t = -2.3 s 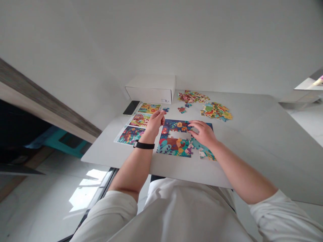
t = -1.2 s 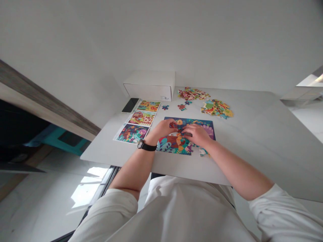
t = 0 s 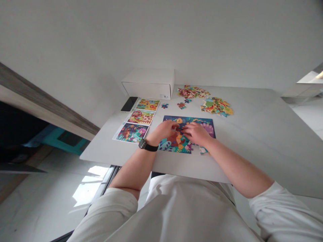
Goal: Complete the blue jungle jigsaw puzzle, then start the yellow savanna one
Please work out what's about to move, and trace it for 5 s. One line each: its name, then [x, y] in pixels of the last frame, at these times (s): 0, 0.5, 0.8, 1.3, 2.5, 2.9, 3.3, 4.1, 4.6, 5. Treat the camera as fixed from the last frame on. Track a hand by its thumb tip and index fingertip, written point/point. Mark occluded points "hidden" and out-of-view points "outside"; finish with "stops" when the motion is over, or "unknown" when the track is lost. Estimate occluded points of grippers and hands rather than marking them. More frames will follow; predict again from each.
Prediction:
blue and purple puzzle piece: [165, 106] [165, 106] [165, 106] [165, 106] [165, 105] [171, 108] [187, 118] [188, 121] [187, 121] [187, 124]
left hand: [176, 132]/[179, 129] [177, 133]/[180, 129] [177, 133]/[180, 128] [178, 132]/[180, 127] [167, 108]/[164, 101] [172, 106]/[171, 103] [185, 115]/[182, 110] [178, 114]/[174, 113] [185, 119]/[181, 121] [185, 120]/[182, 120]
right hand: [183, 134]/[180, 134] [183, 136]/[181, 136] [184, 136]/[181, 136] [184, 135]/[182, 135] [193, 124]/[189, 122] [193, 124]/[190, 123] [190, 123]/[189, 123] [191, 123]/[191, 126] [191, 123]/[192, 126] [190, 125]/[191, 129]

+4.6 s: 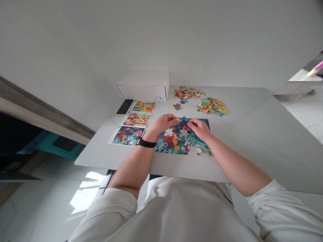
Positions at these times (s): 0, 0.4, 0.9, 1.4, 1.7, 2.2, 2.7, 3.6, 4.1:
left hand: [180, 120]/[177, 122] [180, 121]/[178, 121] [184, 126]/[183, 124] [183, 121]/[181, 122] [183, 125]/[182, 124] [183, 126]/[181, 126] [182, 129]/[181, 130] [183, 123]/[180, 121] [184, 122]/[183, 123]
right hand: [187, 123]/[188, 127] [186, 126]/[187, 130] [186, 128]/[185, 124] [187, 128]/[188, 125] [187, 127]/[189, 125] [186, 127]/[188, 125] [187, 132]/[187, 132] [186, 128]/[188, 127] [187, 126]/[188, 125]

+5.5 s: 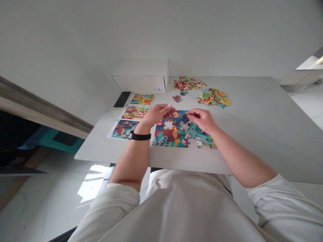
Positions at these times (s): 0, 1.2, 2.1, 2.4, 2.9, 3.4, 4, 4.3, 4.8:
blue and purple puzzle piece: [185, 118] [176, 120] [198, 118] [196, 118] [191, 118] [188, 113] [185, 114] [185, 117] [188, 119]
left hand: [174, 108]/[175, 113] [167, 117]/[166, 117] [172, 108]/[167, 116] [175, 110]/[170, 117] [180, 119]/[182, 119] [186, 119]/[184, 114] [181, 116]/[181, 114] [181, 116]/[182, 115] [184, 119]/[184, 118]
right hand: [187, 117]/[185, 116] [173, 123]/[172, 120] [198, 121]/[195, 114] [199, 123]/[197, 119] [196, 122]/[192, 120] [194, 118]/[191, 112] [202, 112]/[198, 105] [197, 116]/[194, 110] [192, 121]/[190, 117]

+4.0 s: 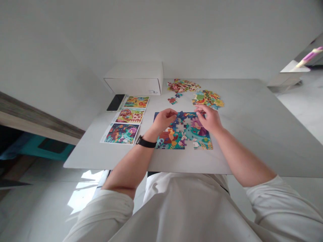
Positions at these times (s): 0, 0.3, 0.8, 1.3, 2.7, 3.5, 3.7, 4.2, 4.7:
blue and purple puzzle piece: [181, 116] [181, 118] [184, 121] [183, 123] [183, 119] [194, 115] [193, 116] [186, 120] [182, 121]
left hand: [177, 118]/[177, 116] [177, 118]/[178, 117] [179, 121]/[180, 119] [178, 122]/[177, 123] [178, 120]/[178, 119] [168, 106]/[164, 115] [167, 104]/[160, 115] [182, 121]/[179, 125] [178, 120]/[176, 124]
right hand: [198, 114]/[193, 107] [193, 117]/[189, 111] [188, 123]/[185, 118] [188, 125]/[185, 122] [186, 124]/[185, 119] [196, 112]/[193, 111] [195, 112]/[193, 109] [187, 120]/[186, 116] [186, 123]/[185, 119]

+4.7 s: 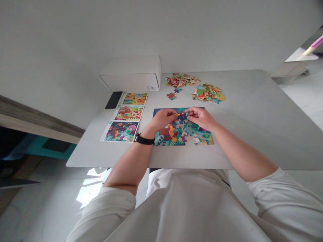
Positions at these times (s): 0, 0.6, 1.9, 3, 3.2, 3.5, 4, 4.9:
blue and purple puzzle piece: [182, 117] [184, 114] [193, 112] [185, 118] [185, 119] [181, 118] [177, 119] [179, 121]
left hand: [178, 116]/[176, 119] [177, 116]/[174, 119] [173, 107]/[168, 116] [180, 118]/[179, 118] [181, 120]/[180, 121] [178, 119]/[175, 122] [173, 120]/[170, 122] [176, 122]/[173, 123]
right hand: [185, 119]/[184, 114] [189, 114]/[189, 111] [197, 110]/[196, 109] [189, 116]/[189, 116] stops

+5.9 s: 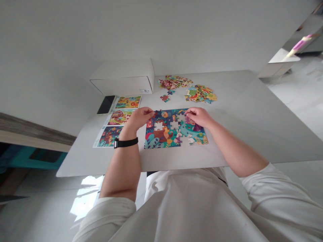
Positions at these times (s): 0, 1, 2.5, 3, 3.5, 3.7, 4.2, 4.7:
blue and purple puzzle piece: [158, 114] [176, 121] [174, 125] stops
red-brown and teal puzzle piece: [165, 98] [165, 98] [165, 98] [165, 98] [165, 98] [165, 98] [163, 99] [156, 97]
left hand: [154, 114]/[153, 116] [172, 120]/[173, 122] [170, 127]/[171, 123] [171, 130]/[173, 129] [167, 125]/[168, 126] [164, 106]/[164, 103] [163, 103]/[159, 99] [155, 98]/[150, 100]
right hand: [186, 115]/[184, 116] [180, 119]/[180, 119] [181, 127]/[176, 128] [180, 129]/[175, 130] [180, 130]/[177, 132] [179, 129]/[180, 133] [178, 128]/[178, 131] [179, 127]/[178, 131]

